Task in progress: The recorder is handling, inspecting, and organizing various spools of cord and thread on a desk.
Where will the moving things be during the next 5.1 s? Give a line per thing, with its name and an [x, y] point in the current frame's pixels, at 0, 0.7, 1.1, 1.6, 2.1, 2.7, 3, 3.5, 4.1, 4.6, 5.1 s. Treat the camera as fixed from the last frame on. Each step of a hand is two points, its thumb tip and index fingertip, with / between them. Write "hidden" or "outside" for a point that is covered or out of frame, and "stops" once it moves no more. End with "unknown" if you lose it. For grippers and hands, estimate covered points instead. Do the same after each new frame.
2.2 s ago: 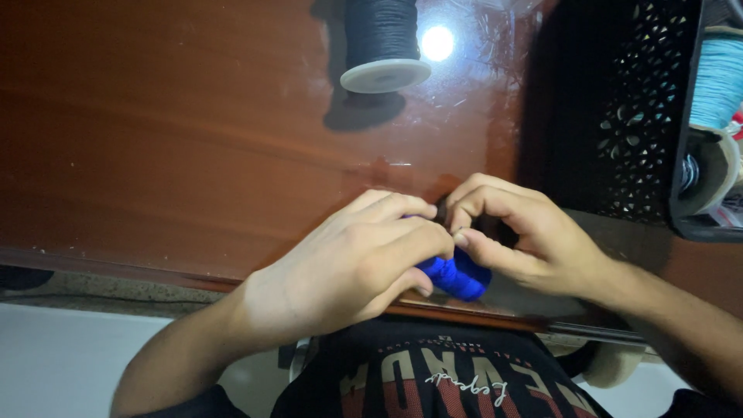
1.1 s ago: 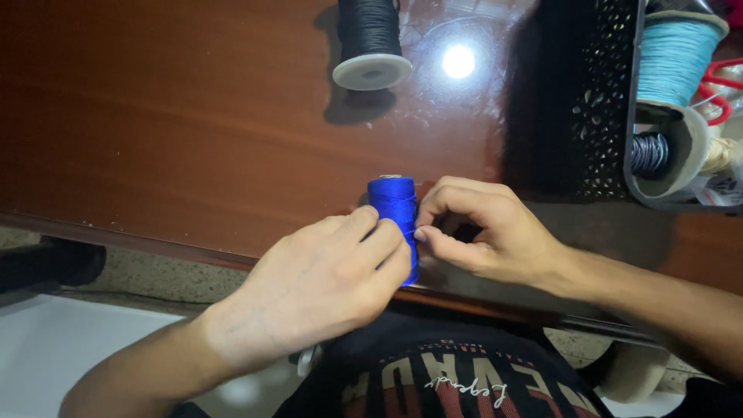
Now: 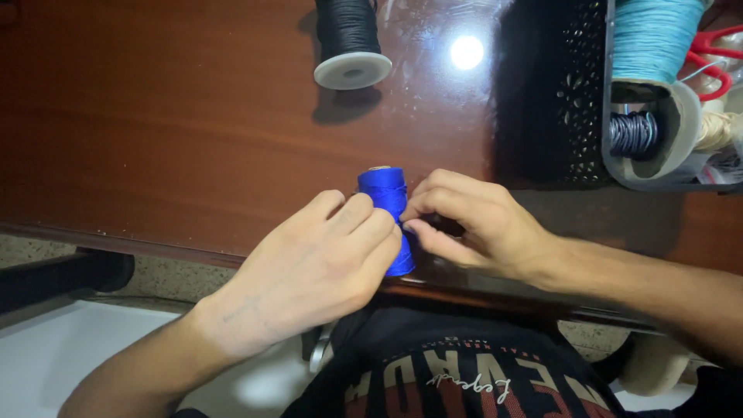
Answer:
royal blue thread spool: [387, 221] [388, 223] [382, 224] [378, 222] [365, 210] [367, 209] [372, 210] [323, 175] [327, 1] stops
light blue cord spool: [654, 37] [654, 37] [654, 37] [654, 37] [654, 37] [654, 37] [654, 37] [654, 37] [654, 37] [694, 66] outside
left hand: [375, 261]/[377, 246] [379, 243]/[378, 225] [387, 232]/[383, 216] [373, 227]/[387, 208] [355, 240]/[383, 210] [357, 231]/[378, 201] [358, 231]/[370, 193] [327, 242]/[310, 156] [386, 34]/outside [648, 149]/[699, 18] unknown
right hand: [413, 235]/[410, 219] [414, 234]/[412, 216] [410, 241]/[398, 225] [407, 226]/[408, 230] [399, 219]/[394, 205] [400, 222]/[395, 211] [403, 225]/[405, 211] [489, 312]/[465, 270] [739, 300]/outside outside outside

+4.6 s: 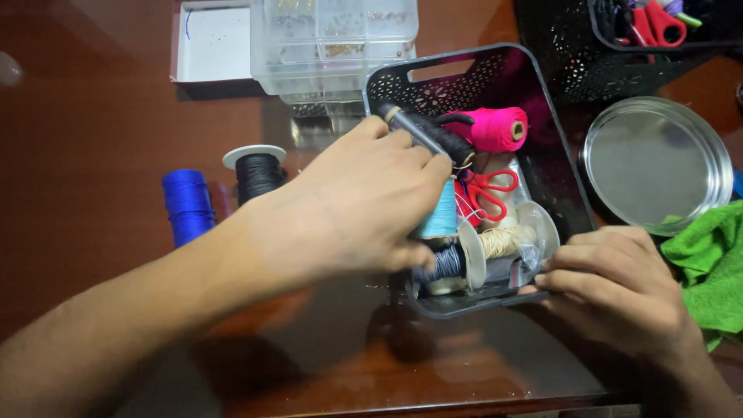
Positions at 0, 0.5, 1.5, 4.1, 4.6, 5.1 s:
light blue cord spool: [434, 209] [414, 148] outside [251, 288] [292, 406] outside
left hand: [424, 271]/[423, 181] [370, 222]/[420, 92] unknown
right hand: [536, 294]/[548, 276] [544, 284]/[548, 259] [408, 201]/[391, 182] unknown

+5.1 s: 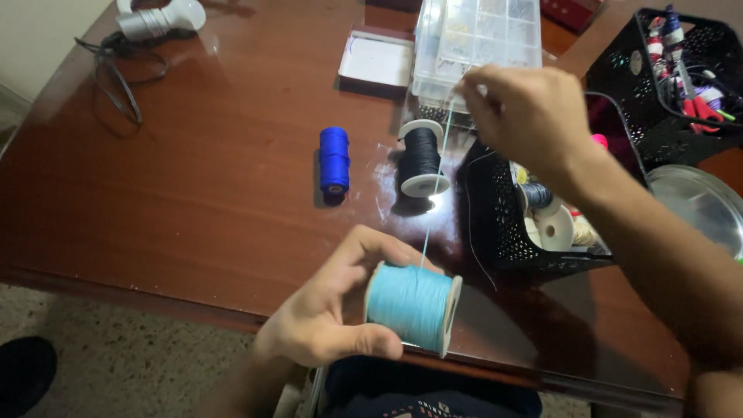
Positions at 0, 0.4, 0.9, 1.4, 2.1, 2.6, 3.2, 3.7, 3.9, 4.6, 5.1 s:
light blue cord spool: [411, 307] [401, 133] [494, 236] [448, 140] [425, 257] [398, 230] [368, 253] [386, 261] [404, 284] [394, 278] [394, 260]
left hand: [396, 346]/[406, 265] [404, 232]/[358, 120] [454, 249]/[477, 200] [446, 241]/[416, 126] [405, 347]/[400, 226] [401, 286]/[378, 214] [379, 296]/[351, 241] [392, 297]/[369, 247] [400, 319]/[388, 261] [391, 325]/[378, 251] [400, 292]/[375, 240]
right hand: [465, 85]/[464, 90] [440, 222]/[441, 214] [529, 181]/[516, 171] [473, 262]/[446, 249] [435, 255]/[428, 229] [454, 287]/[439, 270] [440, 307]/[423, 290] [467, 296]/[444, 269] [453, 269]/[425, 233] [427, 285]/[413, 279] [436, 300]/[418, 283]

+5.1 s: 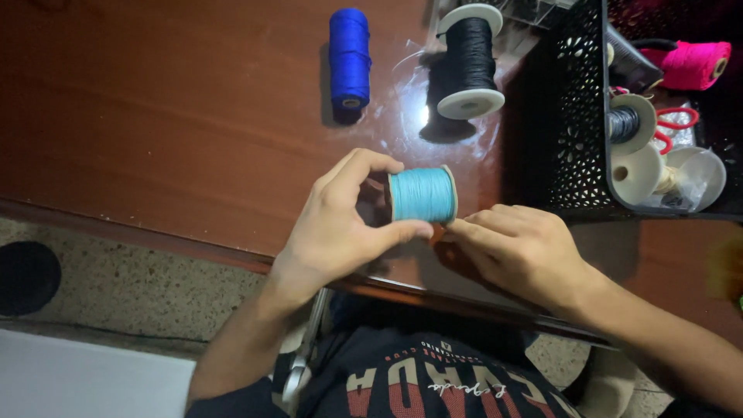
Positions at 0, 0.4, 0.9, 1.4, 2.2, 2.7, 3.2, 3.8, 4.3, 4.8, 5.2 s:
light blue cord spool: [421, 195] [416, 207] [409, 221] [405, 219] [408, 215] [411, 214] [410, 216] [413, 216] [412, 218] [415, 224] [412, 234]
left hand: [427, 235]/[399, 168] [428, 199]/[394, 177] [413, 233]/[409, 215] [377, 240]/[395, 214] [381, 230]/[393, 202] [405, 228]/[398, 215] [409, 233]/[405, 220] [409, 228]/[403, 215] [411, 234]/[405, 214] [410, 237]/[384, 221] [406, 235]/[376, 226]
right hand: [464, 242]/[445, 222] [442, 247]/[440, 230] [451, 238]/[436, 219] [449, 247]/[435, 224] [445, 245]/[442, 229] [444, 249]/[441, 229] [431, 221]/[420, 202] [421, 215]/[415, 206] [418, 211]/[414, 201] [423, 217]/[416, 208] [432, 235]/[420, 220]

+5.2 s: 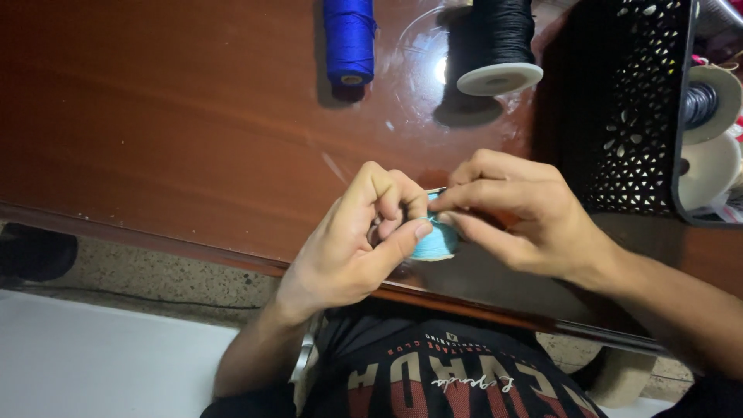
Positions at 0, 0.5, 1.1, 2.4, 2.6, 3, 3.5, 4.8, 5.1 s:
light blue cord spool: [430, 225] [430, 217] [416, 213] [430, 219] [429, 212] [427, 215] [423, 210] [313, 25] [347, 16]
left hand: [422, 227]/[388, 217] [421, 225]/[416, 213] [416, 218]/[422, 192] [431, 217]/[424, 207] [432, 217]/[423, 205] [430, 215]/[426, 202] [442, 242]/[419, 173] [290, 78]/outside [324, 66]/outside
right hand: [454, 225]/[440, 208] [451, 227]/[442, 226] [446, 215]/[441, 198] [451, 225]/[437, 202] [452, 221]/[440, 203] [446, 235]/[447, 220] [454, 203]/[437, 188] [546, 292]/[517, 251] [551, 302]/[522, 264]

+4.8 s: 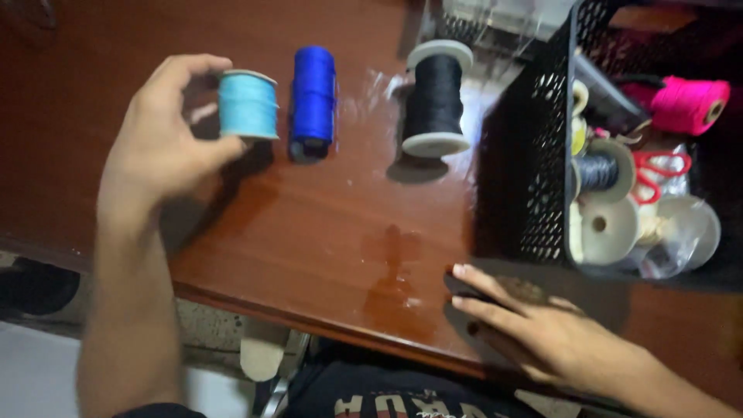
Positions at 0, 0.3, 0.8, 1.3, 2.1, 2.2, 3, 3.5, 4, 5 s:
royal blue thread spool: [313, 96] [313, 96] [313, 96] [367, 115] [345, 110] [352, 108] [375, 82] [340, 77] [403, 169] [376, 129]
light blue cord spool: [247, 106] [283, 98] [289, 104] [261, 117] [258, 126] [254, 125] [245, 133] [224, 133] [224, 133] hidden
left hand: [243, 143]/[228, 66] [278, 133]/[266, 56] [303, 153]/[290, 81] [301, 151]/[297, 87] [275, 152]/[296, 90] [286, 170]/[295, 81] [283, 167]/[289, 94] [288, 179]/[287, 77] [328, 276]/[319, 100] [314, 170]/[350, 103]
right hand: [487, 345]/[459, 302] [492, 355]/[462, 315] [426, 298]/[418, 249] [341, 151]/[392, 78] [342, 147]/[377, 36] [385, 130]/[429, 12] [375, 58]/[408, 7] [349, 66]/outside [485, 138]/[466, 105] [415, 236]/[403, 222]

